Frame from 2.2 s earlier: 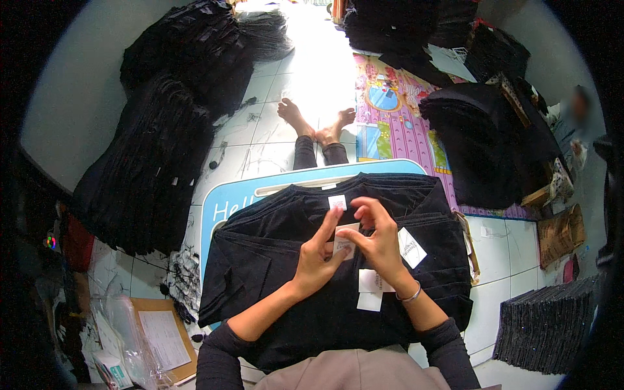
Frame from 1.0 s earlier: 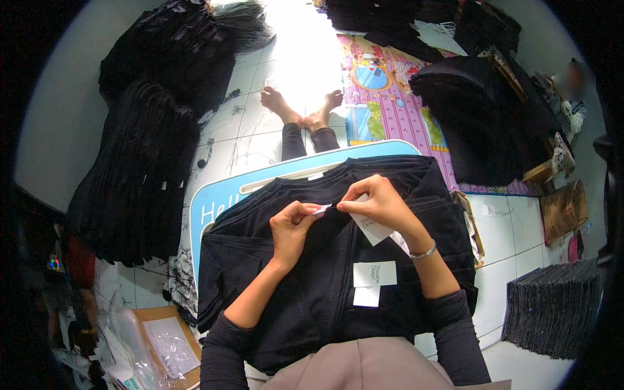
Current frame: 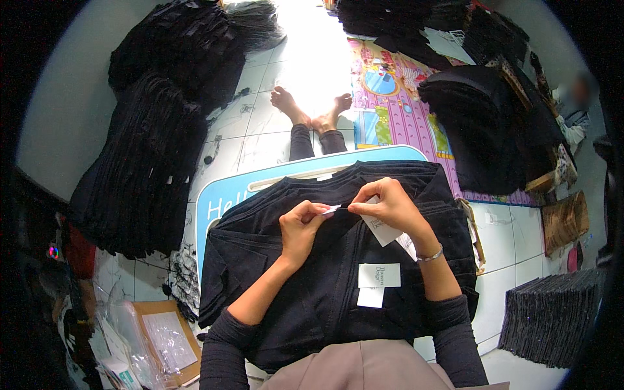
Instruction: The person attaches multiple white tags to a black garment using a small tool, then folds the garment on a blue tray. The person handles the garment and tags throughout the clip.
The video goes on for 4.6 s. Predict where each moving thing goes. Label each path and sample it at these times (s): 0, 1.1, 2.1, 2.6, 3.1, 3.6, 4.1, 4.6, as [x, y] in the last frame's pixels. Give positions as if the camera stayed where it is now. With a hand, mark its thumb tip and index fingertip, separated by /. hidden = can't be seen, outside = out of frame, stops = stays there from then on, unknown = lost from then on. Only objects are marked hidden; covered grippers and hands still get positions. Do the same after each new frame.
white paper hang tag: [382, 225] [344, 240] [339, 238] stops
left hand: [328, 213]/[327, 211] [323, 221]/[324, 213] [331, 215]/[336, 214] [329, 216]/[330, 211] [298, 190]/[298, 187] [283, 185]/[284, 178] [275, 182]/[277, 183] [285, 208]/[284, 192]
right hand: [350, 210]/[353, 208] [325, 221]/[324, 213] [340, 211]/[342, 209] [338, 216]/[340, 213] stops

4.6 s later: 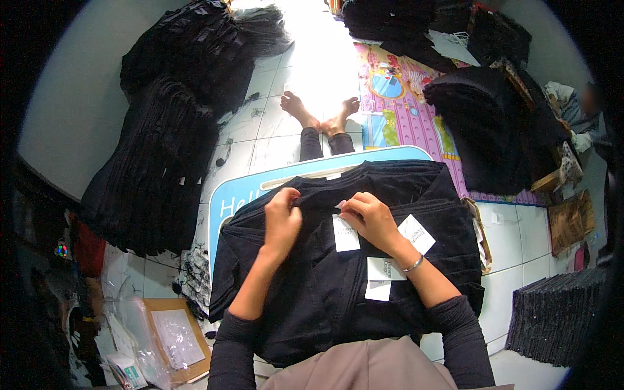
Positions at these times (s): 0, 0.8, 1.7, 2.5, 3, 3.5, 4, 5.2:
white paper hang tag: [345, 233] [347, 229] [345, 268] stops
white paper hang tag: [386, 269] [386, 269] [381, 269] [321, 210] [346, 223] [349, 232] [360, 215] [376, 215]
black garment: [336, 277] [336, 277] [337, 293] stops
left hand: [296, 207]/[295, 192] [297, 208]/[296, 196] [335, 247]/[339, 240] [326, 209]/[328, 205] [352, 225]/[350, 206] [355, 235]/[354, 206] [327, 211]/[316, 181] [338, 211]/[336, 202]
right hand: [344, 216]/[346, 211] [342, 214]/[352, 196] [389, 271]/[397, 254] [423, 199]/[429, 198] [379, 209]/[381, 211] [359, 221]/[361, 214] [360, 187]/[362, 188] [356, 194]/[356, 198]

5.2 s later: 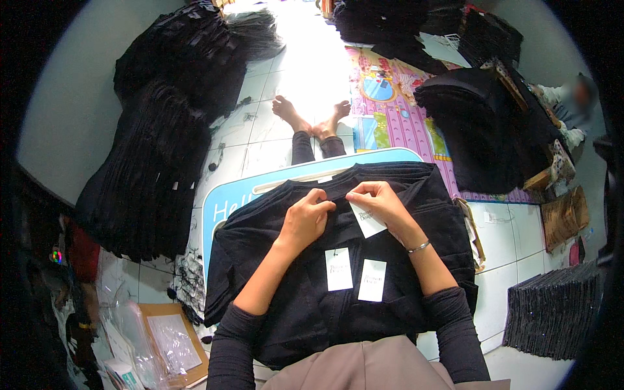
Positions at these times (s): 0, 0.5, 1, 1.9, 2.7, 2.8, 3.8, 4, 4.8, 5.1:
white paper hang tag: [369, 216] [375, 214] [372, 215] [340, 227] [332, 230] [325, 223] [324, 230] [357, 258] stops
white paper hang tag: [409, 237] [409, 237] [409, 237] [409, 237] [409, 237] [409, 237] [409, 237] [409, 237] [407, 234] [448, 233]
left hand: [331, 213]/[329, 205] [319, 211]/[318, 204] [319, 211]/[318, 204] [310, 209]/[313, 201] [325, 209]/[329, 208] [325, 207]/[329, 207] [323, 206]/[326, 201] [289, 187]/[290, 184] [353, 216]/[353, 215] [350, 211]/[351, 209]
right hand: [348, 197]/[348, 200] [347, 201]/[350, 200] [342, 205]/[345, 202] [315, 211]/[314, 204] [339, 188]/[336, 191] [336, 196]/[335, 198] [326, 213]/[336, 184] [332, 251]/[346, 198] [415, 241]/[429, 238] [453, 232]/[461, 233]

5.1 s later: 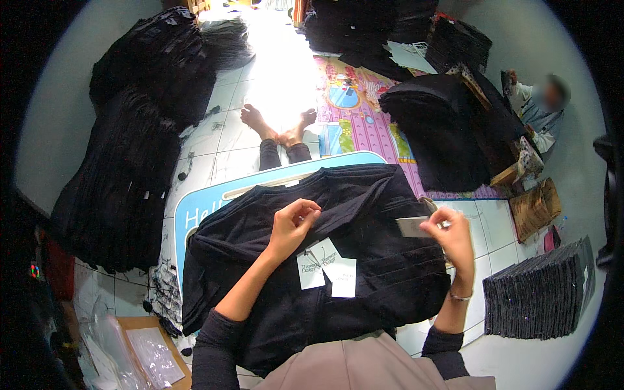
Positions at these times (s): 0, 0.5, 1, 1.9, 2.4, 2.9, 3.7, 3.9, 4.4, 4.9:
white paper hang tag: [414, 227] [314, 208] [313, 206] [296, 196] [314, 211] [305, 200] [335, 192] [333, 200] [336, 214] [336, 215]
white paper hang tag: hidden hidden [318, 215] [370, 237] stops
left hand: [318, 213]/[318, 211] [323, 219]/[322, 199] [321, 216]/[306, 182] [299, 198]/[305, 192] [314, 211]/[322, 208] [307, 205]/[300, 180] [287, 216]/[286, 194] [294, 217]/[295, 193] [295, 210]/[297, 202] [296, 210]/[297, 202]
right hand: [420, 226]/[428, 227] [327, 202]/[327, 191] [329, 204]/[328, 190] [382, 199]/[384, 204] [319, 180]/[305, 183] [317, 188]/[316, 184] [334, 173]/[331, 176] [327, 179]/[324, 182] [313, 199]/[316, 201] [313, 201]/[318, 200]

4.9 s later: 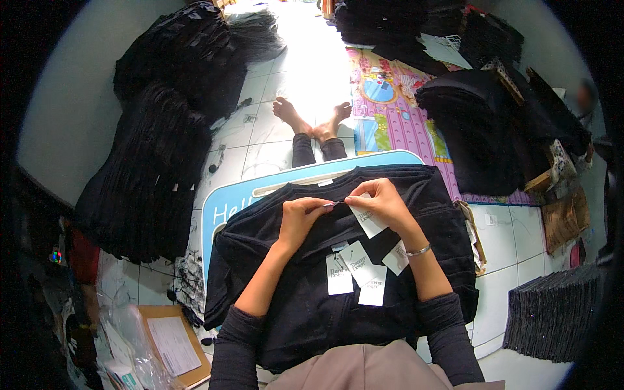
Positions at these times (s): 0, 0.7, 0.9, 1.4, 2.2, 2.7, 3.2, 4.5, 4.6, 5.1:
white paper hang tag: [370, 217] [348, 222] [354, 222] [348, 223] [344, 226] [346, 225] [340, 223] [327, 224] [328, 224] [364, 271]
left hand: [328, 209]/[330, 201] [322, 212]/[322, 202] [323, 213]/[323, 206] [319, 212]/[320, 203] [306, 203]/[306, 198] [323, 204]/[321, 197] [335, 208]/[337, 204] [324, 195]/[326, 193] [320, 192]/[320, 187] [342, 232]/[336, 236]
right hand: [347, 202]/[351, 201] [324, 203]/[332, 188] [330, 198]/[336, 186] [327, 203]/[327, 190] [324, 208]/[319, 196] [327, 201]/[325, 198] [343, 184]/[348, 188] [331, 212]/[339, 181] [335, 217]/[341, 186] [398, 260]/[413, 242]

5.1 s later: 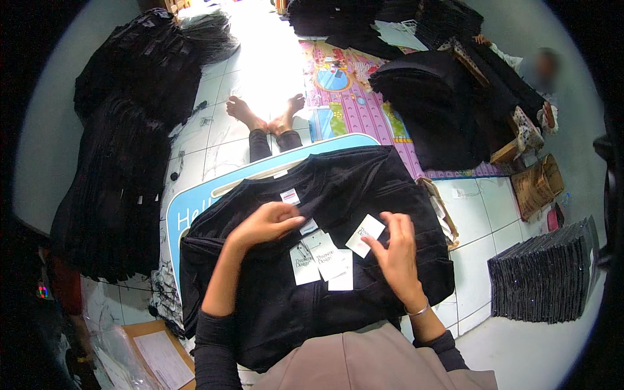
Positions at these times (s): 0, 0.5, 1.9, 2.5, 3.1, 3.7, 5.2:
white paper hang tag: [366, 236] [322, 212] [290, 191] [293, 193] [324, 181] [330, 202] [306, 208]
left hand: [303, 221]/[298, 226] [319, 221]/[324, 208] [294, 191]/[293, 178] [302, 201]/[295, 168] [286, 204]/[284, 182] [284, 198]/[285, 190] [279, 199]/[279, 191]
right hand: [364, 243]/[377, 223] [335, 209]/[340, 198] [300, 171]/[300, 173] [293, 177]/[300, 161] [315, 162]/[312, 165] [302, 189]/[308, 192] [282, 196]/[290, 183]

